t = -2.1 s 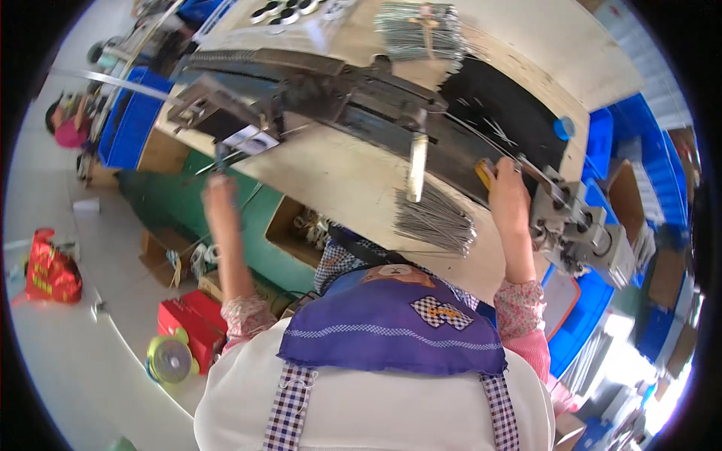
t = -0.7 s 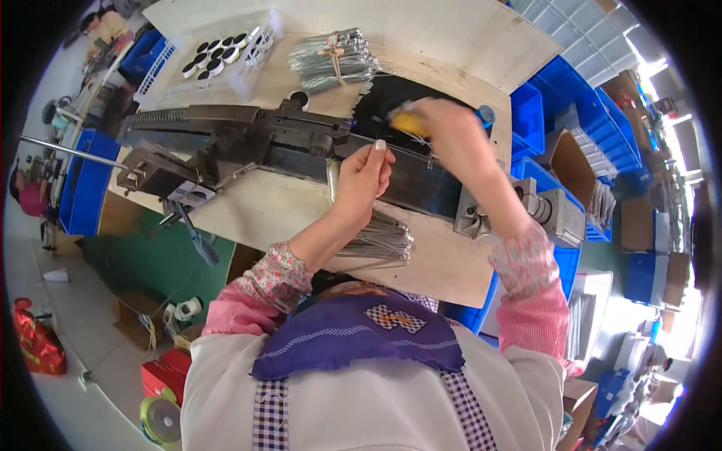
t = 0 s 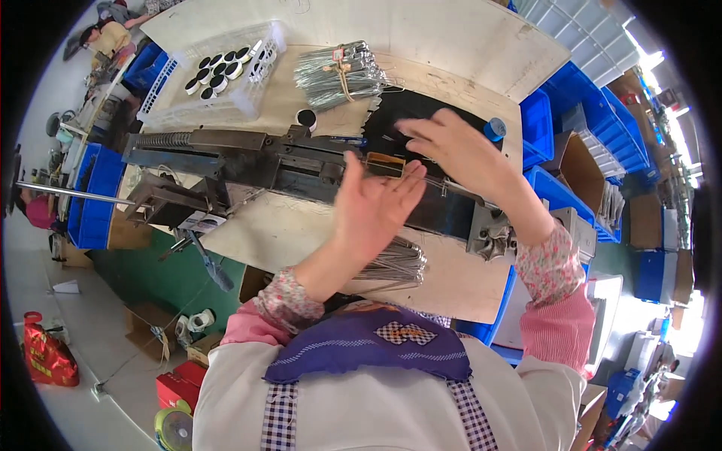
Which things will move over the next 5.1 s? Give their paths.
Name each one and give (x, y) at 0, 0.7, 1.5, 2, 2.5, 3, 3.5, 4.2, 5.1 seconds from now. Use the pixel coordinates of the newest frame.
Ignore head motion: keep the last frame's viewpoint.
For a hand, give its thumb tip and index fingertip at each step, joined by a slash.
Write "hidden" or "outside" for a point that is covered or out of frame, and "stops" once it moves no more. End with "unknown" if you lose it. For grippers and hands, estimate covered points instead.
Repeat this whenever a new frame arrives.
yellow bristle holder: (386, 163) (384, 165) (383, 163) (385, 176) (411, 234) stops
flat metal scraper: (411, 138) (386, 156) hidden hidden hidden (522, 262) (485, 215) (427, 152) (376, 164)
blue-grey lever handle: (217, 272) (217, 272) (217, 272) (217, 272) (217, 272) (194, 278) (209, 282) stops
looped wire brush stem: (395, 163) (397, 164) (397, 164) (397, 164) (397, 164) (397, 164) (397, 164) (411, 148) hidden
looped wire brush stem: hidden hidden hidden hidden hidden (457, 255) (338, 223) (304, 279) (359, 160)
left hand: (354, 152)/(412, 160) (332, 160)/(395, 161) (321, 163)/(384, 161) (355, 165)/(385, 169) (292, 274)/(265, 232) (211, 278)/(176, 273) (345, 239)/(351, 244) (324, 267)/(332, 279) (332, 198)/(346, 205)
right hand: (417, 148)/(412, 130) (406, 162)/(400, 154) (429, 187)/(425, 155) (431, 248)/(430, 228) (427, 282)/(431, 272) (502, 255)/(503, 248) (464, 180)/(459, 171) (445, 166)/(441, 162) (379, 168)/(378, 158)

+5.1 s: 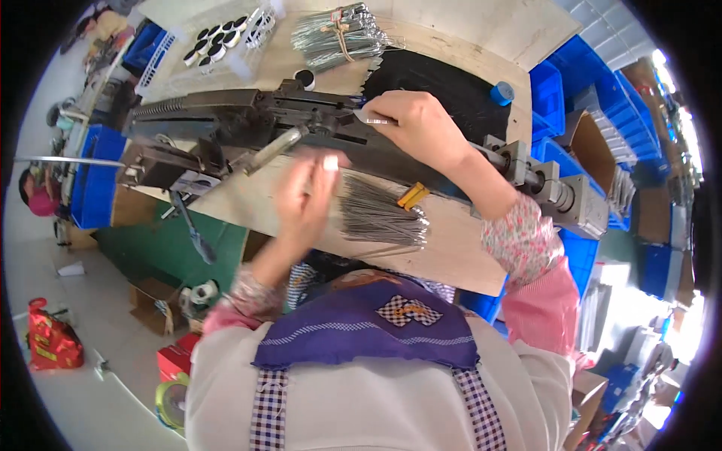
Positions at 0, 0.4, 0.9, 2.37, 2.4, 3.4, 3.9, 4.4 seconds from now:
yellow bristle holder: (413, 196) (413, 196) (413, 196) (394, 120) (394, 119) (379, 117) stops
flat metal scraper: (372, 117) (370, 109) (357, 115) (414, 109) (415, 108) (396, 112) (388, 108) (411, 171)
silver clamp lever: (272, 150) (275, 141) (333, 163) (352, 173) stops
looped wire brush stem: (354, 112) hidden hidden (375, 115) (373, 115) (392, 121) stops
left hand: (324, 148)/(339, 156) (266, 109)/(310, 114) (355, 165)/(346, 145) (389, 128)/(399, 144) (388, 126)/(398, 143) (328, 121)/(386, 115) (324, 111)/(389, 113) (316, 117)/(377, 116)
right hand: (375, 122)/(375, 111) (367, 117)/(367, 109) (372, 121)/(368, 108) (403, 118)/(394, 110) (404, 118)/(397, 111) (413, 121)/(405, 114) (412, 122)/(402, 113) (433, 146)/(426, 108)

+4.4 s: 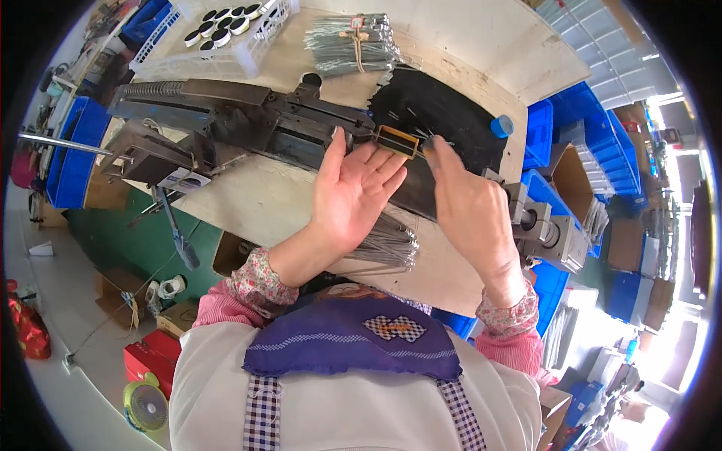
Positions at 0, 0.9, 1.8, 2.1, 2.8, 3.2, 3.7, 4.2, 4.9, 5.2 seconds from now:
yellow bristle holder: (397, 141) (420, 180) (427, 182) (427, 182) (427, 182) (427, 182) (427, 182) (428, 205) (429, 235) (480, 255)
flat metal scraper: (415, 196) (420, 268) (475, 251) (469, 231) (453, 187) (444, 163) (396, 136) (393, 145) (452, 232) (505, 251)
silver clamp lever: (362, 193) (362, 193) (362, 193) (362, 193) (362, 193) (362, 193) (362, 193) (345, 184) (354, 189) (354, 189)
looped wire brush stem: (397, 141) (397, 141) (397, 141) (435, 155) (418, 118) hidden hidden hidden hidden hidden
looped wire brush stem: hidden hidden (417, 258) (355, 219) (406, 229) (394, 183) (378, 131) (391, 139) (411, 151) (411, 151)
left hand: (333, 130)/(395, 139) (396, 196)/(409, 183) (389, 269)/(398, 235) (357, 216)/(362, 224) (397, 238)/(395, 238) (408, 159)/(408, 156) (342, 182)/(352, 199) (365, 192)/(358, 186) (261, 174)/(279, 187) (438, 163)/(436, 184)
right hand: (446, 178)/(445, 139) (415, 268)/(420, 259) (451, 237)/(454, 228) (470, 173)/(464, 156) (442, 134)/(445, 129) (432, 170)/(438, 157) (388, 138)/(393, 129) (394, 140)/(391, 131) (437, 222)/(449, 222) (485, 237)/(490, 236)

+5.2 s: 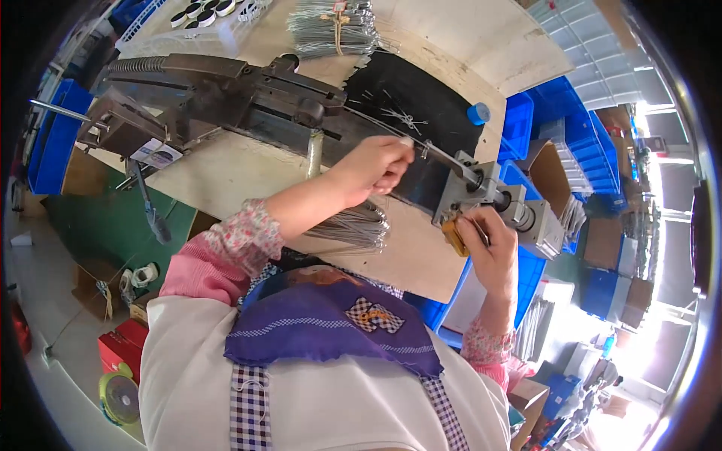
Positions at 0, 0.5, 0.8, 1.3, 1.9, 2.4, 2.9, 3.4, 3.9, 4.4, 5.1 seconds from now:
yellow bristle holder: (455, 237) (373, 116) (383, 122) (372, 122) (372, 117) (370, 117) (378, 139) (387, 172) stops
flat metal scraper: (481, 232) (437, 142) (407, 96) (379, 106) (379, 111) (388, 187) (394, 242) (450, 253) (459, 235) (409, 147) (413, 146)
blue-grey lever handle: (157, 224) (157, 224) (157, 224) (157, 224) (157, 224) (157, 224) (157, 224) (143, 203) (158, 226) stops
looped wire brush stem: (381, 124) (362, 115) (370, 113) (370, 113) (370, 113) (370, 113) (370, 113) (370, 113) (370, 113) (391, 124) hidden
looped wire brush stem: hidden hidden hidden hidden hidden hidden hidden hidden (411, 224) (343, 159) (426, 161)
left hand: (413, 143)/(410, 163) (374, 121)/(382, 142) (372, 114)/(402, 138) (322, 112)/(377, 123) (317, 103)/(377, 118) (309, 102)/(369, 113) (359, 137)/(373, 139) (154, 208)/(122, 190) (284, 230)/(281, 179) (355, 190)/(359, 207) (412, 168)/(407, 173)
right hand: (459, 218)/(465, 217) (389, 119)/(381, 107) (395, 111)/(383, 108) (402, 131)/(391, 110) (401, 124)/(392, 118) (413, 154)/(414, 127) (398, 241)/(401, 229) (432, 237)/(438, 232) (435, 221)/(439, 216) (419, 151)/(417, 138) (419, 123)/(424, 116)

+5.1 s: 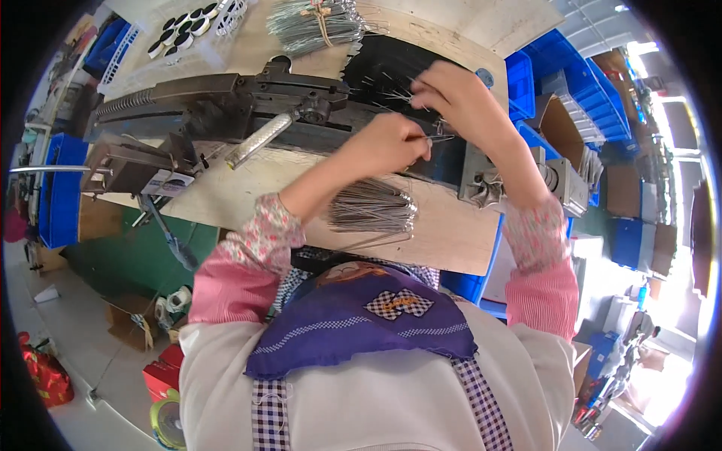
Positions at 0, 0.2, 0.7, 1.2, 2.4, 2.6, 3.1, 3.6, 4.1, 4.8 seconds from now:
yellow bristle holder: (399, 156) (399, 156) (399, 156) hidden (370, 106) (387, 107) (377, 105) (371, 105) (373, 103) (381, 118)
flat metal scraper: (420, 125) (421, 125) (368, 109) hidden hidden (409, 79) (417, 81) (374, 97) (399, 67) hidden
looped wire brush stem: (435, 138) (428, 133) (408, 122) (384, 110) (359, 101) (360, 101) (384, 108) stops
left hand: (423, 148)/(419, 154) (393, 132)/(393, 127) (301, 146)/(324, 169) (286, 170)/(294, 180) (379, 109)/(391, 127) (376, 106)/(389, 128) (324, 94)/(388, 100) (317, 103)/(379, 101) (308, 97)/(379, 102) (354, 112)/(378, 116)
right hand: (421, 101)/(425, 93) (422, 126)/(423, 116) (365, 109)/(372, 104) (380, 150)/(381, 139) (394, 99)/(383, 90) (399, 99)/(386, 91) (431, 106)/(413, 81) (399, 106)/(390, 94) (422, 87)/(411, 75) (420, 220)/(419, 207)

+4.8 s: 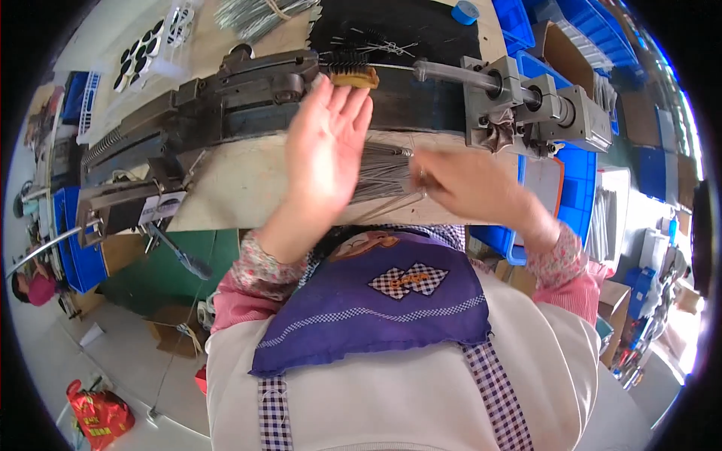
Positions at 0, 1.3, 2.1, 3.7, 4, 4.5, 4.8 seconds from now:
yellow bristle holder: (354, 78) (418, 96) (418, 96) (418, 96) (418, 96) (418, 96) hidden
flat metal scraper: hidden (502, 144) (422, 90) (439, 191) (495, 160) (369, 59) (333, 61)
silver clamp lever: (298, 143) (298, 143) (320, 129) (221, 146) stops
looped wire brush stem: hidden hidden hidden (372, 172) (399, 103) (343, 78) (305, 64)
left hand: (320, 81)/(350, 77) (406, 216)/(405, 203) (312, 126)/(325, 137) (388, 185)/(390, 151) (394, 102)/(396, 116) (330, 70)/(335, 64) (300, 155)/(317, 158)
right hand: (428, 180)/(423, 166) (452, 144)/(453, 131) (433, 99)/(425, 80) (423, 193)/(426, 180) (459, 148)/(464, 141) (364, 67)/(365, 58) (327, 68)/(328, 57)

